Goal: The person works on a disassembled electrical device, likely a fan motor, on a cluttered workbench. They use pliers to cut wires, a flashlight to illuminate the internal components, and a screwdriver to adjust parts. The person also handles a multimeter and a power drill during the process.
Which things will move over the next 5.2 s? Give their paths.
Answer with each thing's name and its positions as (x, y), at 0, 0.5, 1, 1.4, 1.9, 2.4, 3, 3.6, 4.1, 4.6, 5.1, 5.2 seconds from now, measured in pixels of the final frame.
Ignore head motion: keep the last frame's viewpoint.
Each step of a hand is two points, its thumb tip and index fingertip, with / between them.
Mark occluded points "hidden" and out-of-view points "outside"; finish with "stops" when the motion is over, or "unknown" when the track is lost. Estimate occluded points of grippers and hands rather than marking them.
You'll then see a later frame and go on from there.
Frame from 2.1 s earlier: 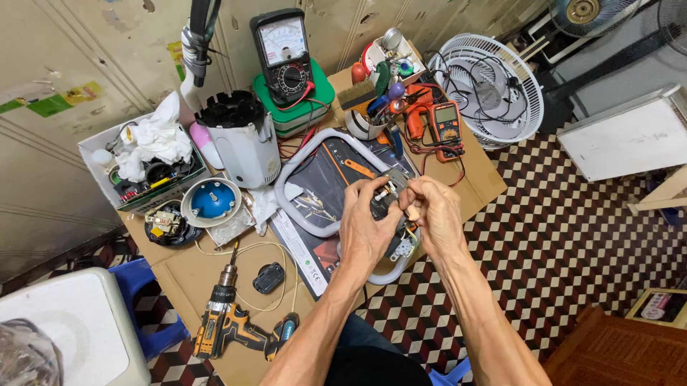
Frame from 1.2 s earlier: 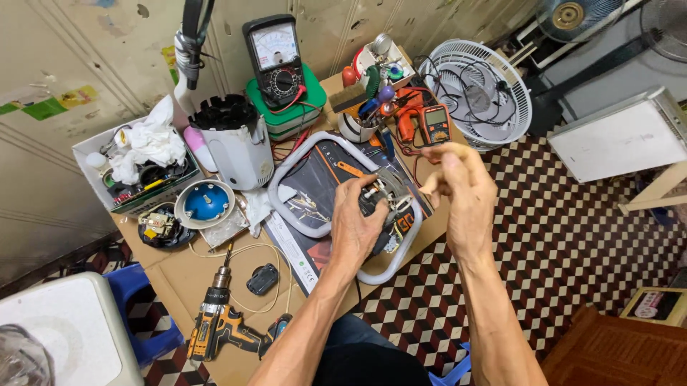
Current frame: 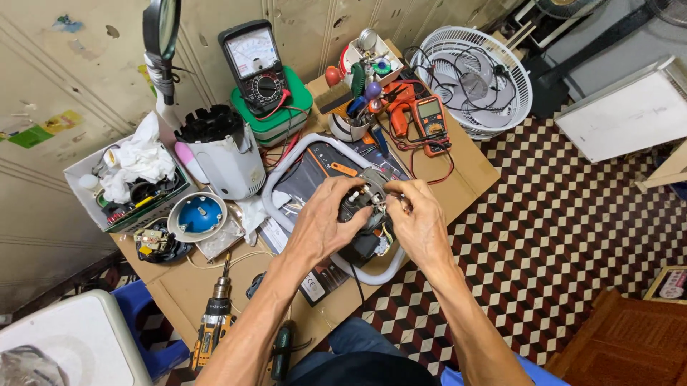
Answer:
grey metal fan motor: (365, 208) (368, 207) (364, 207) (364, 209) (364, 208) (372, 199) (378, 200) (374, 199) (369, 210) (370, 214) (366, 210) (366, 208)
left hand: (368, 212)/(360, 181) (373, 217)/(362, 187) (375, 226)/(359, 189) (376, 228)/(360, 193) (377, 226)/(355, 187) (377, 230)/(362, 193) (370, 209)/(363, 198) (367, 206)/(361, 191) (360, 241)/(365, 194) (366, 238)/(369, 195) (362, 235)/(364, 195) (361, 234)/(364, 196)
right hand: (390, 199)/(388, 188) (391, 200)/(381, 185) (391, 196)/(371, 190) (388, 200)/(366, 192) (389, 199)/(370, 191) (411, 192)/(402, 181) (384, 219)/(391, 208) (383, 215)/(388, 207) (389, 211)/(389, 209) (389, 208)/(388, 209) (377, 207)/(379, 203) (377, 206)/(378, 202)

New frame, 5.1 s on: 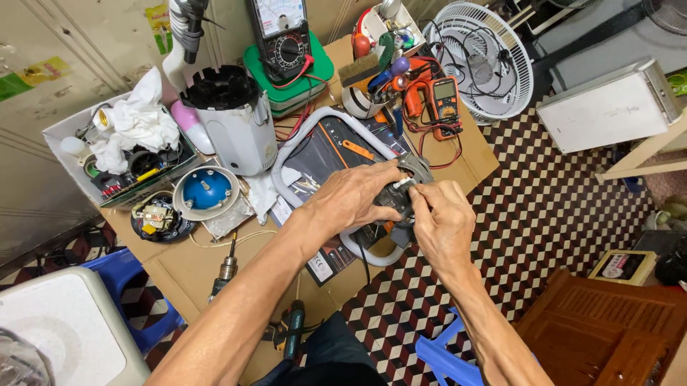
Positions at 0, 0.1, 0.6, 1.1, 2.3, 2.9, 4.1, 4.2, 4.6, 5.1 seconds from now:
grey metal fan motor: (403, 193) (401, 191) (400, 187) (401, 189) (404, 182) (406, 176) (383, 175) stops
left hand: (398, 220)/(402, 178) (395, 219)/(399, 178) (398, 209)/(395, 174) (404, 190)/(394, 173) (403, 185)/(393, 168) (408, 180)/(398, 162) (343, 198)/(339, 173) (362, 203)/(355, 179) (402, 199)/(377, 187) (480, 154)/(464, 135)
right hand: (414, 191)/(415, 186) (413, 189)/(413, 185) (425, 181)/(421, 180) (418, 189)/(415, 188) (417, 192)/(416, 188) (418, 186)/(418, 183) (435, 185)/(436, 177) (421, 172)/(420, 165) (387, 143)/(382, 139) (422, 140)/(404, 143)

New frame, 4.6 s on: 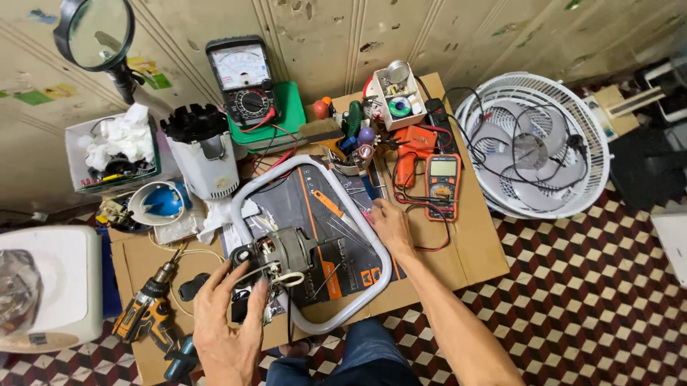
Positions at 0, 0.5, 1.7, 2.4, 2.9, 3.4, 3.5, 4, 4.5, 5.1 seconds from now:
orange-handled cutting pliers: hidden hidden hidden hidden hidden hidden hidden (453, 55) (451, 190) (365, 309)
left hand: (265, 287)/(241, 264) (314, 286)/(295, 259) (608, 183)/(585, 188) (385, 112)/(383, 102) (386, 121)/(384, 110) (384, 124)/(382, 114) (384, 125)/(383, 115) (388, 121)/(383, 111) (392, 263)/(392, 262) (334, 330)/(351, 323)
right hand: (374, 209)/(375, 202) (375, 225)/(366, 219) (428, 212)/(391, 212) (401, 120)/(394, 106) (383, 125)/(374, 112) (386, 130)/(371, 127) (388, 121)/(369, 115) (480, 71)/(469, 64) (439, 190)/(428, 189) (364, 313)/(386, 336)

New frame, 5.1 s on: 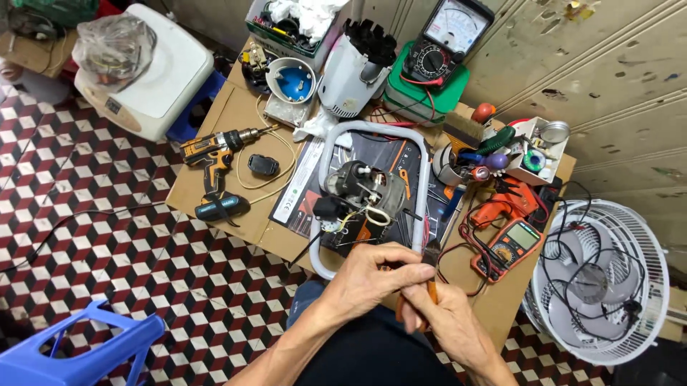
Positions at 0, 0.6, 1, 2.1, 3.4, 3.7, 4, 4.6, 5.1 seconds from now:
orange-handled cutting pliers: (425, 281) (395, 249) (377, 235) (376, 234) (400, 245) (388, 247) stops
left hand: (423, 269)/(428, 277) (354, 203)/(342, 192) (359, 189)/(352, 181) (356, 186)/(349, 181) (369, 253)/(365, 251) (417, 264)/(415, 259) (404, 275)/(403, 271) (267, 117)/(268, 115) (281, 129)/(282, 118)
right hand: (412, 285)/(413, 316) (392, 244)/(370, 247) (383, 219)/(365, 246) (376, 212)/(370, 241) (401, 247)/(411, 240) (422, 263)/(417, 256) (425, 264)/(418, 264) (398, 280)/(392, 280) (423, 259)/(419, 254)

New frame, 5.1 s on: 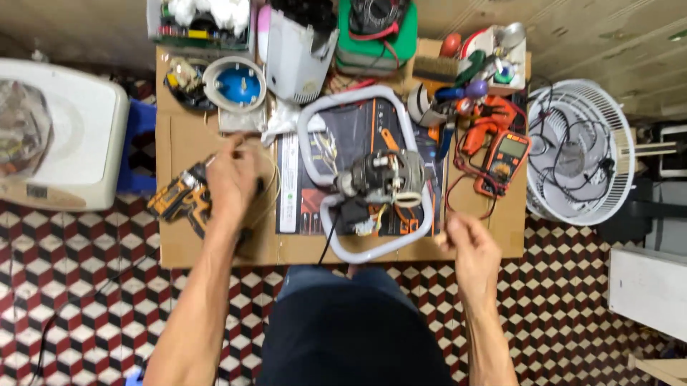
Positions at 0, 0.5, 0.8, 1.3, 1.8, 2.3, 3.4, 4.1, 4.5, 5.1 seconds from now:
black box capacitor: (353, 210) (344, 213) (345, 216) (343, 220) (352, 210) (370, 242) (359, 237) (367, 243) (363, 240) (354, 236)
left hand: (250, 149)/(243, 136) (357, 233)/(340, 201) (348, 235)/(338, 214) (330, 233)/(342, 235) (331, 219)/(354, 224) (374, 274)/(367, 248) (356, 255)/(345, 219) (369, 263)/(358, 225) (354, 256)/(348, 222) (349, 252)/(337, 216)
right hand: (453, 221)/(444, 217) (434, 212)/(426, 203) (402, 229)/(385, 227) (395, 219)/(370, 223) (392, 216)/(372, 214) (385, 229)/(371, 220) (378, 242)/(367, 214) (376, 239)/(366, 223) (383, 235)/(366, 222) (386, 243)/(372, 230)

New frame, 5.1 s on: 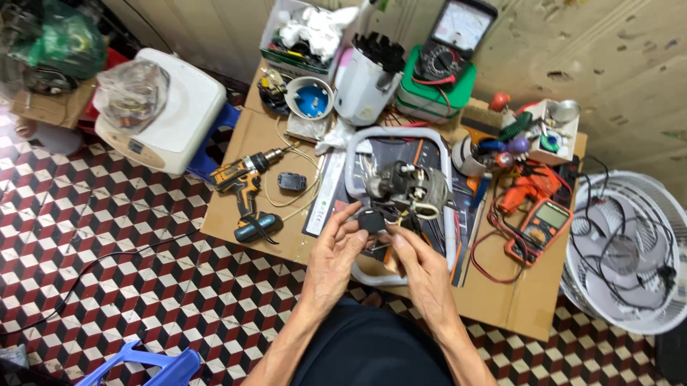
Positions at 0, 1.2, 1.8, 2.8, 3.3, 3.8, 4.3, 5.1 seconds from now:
black flashlight with gold rim: (292, 182) (275, 162) (257, 154) (454, 307) (456, 293) (471, 220) (451, 206) (460, 223)
black box capacitor: (371, 221) (372, 204) (372, 204) (376, 203) (372, 229) (386, 243) (381, 239) (369, 228)
left hand: (363, 235)/(361, 206) (263, 164)/(279, 168) (246, 161)/(263, 161) (367, 199)/(368, 207) (365, 245)/(358, 227) (372, 264)/(368, 246) (366, 259)/(362, 242) (356, 247)/(360, 225)
right hand: (399, 238)/(389, 229) (292, 325)/(309, 331) outside (472, 314)/(456, 286) (460, 299)/(467, 280) (468, 235)/(474, 216) (437, 224)/(456, 205) (447, 238)/(460, 222)

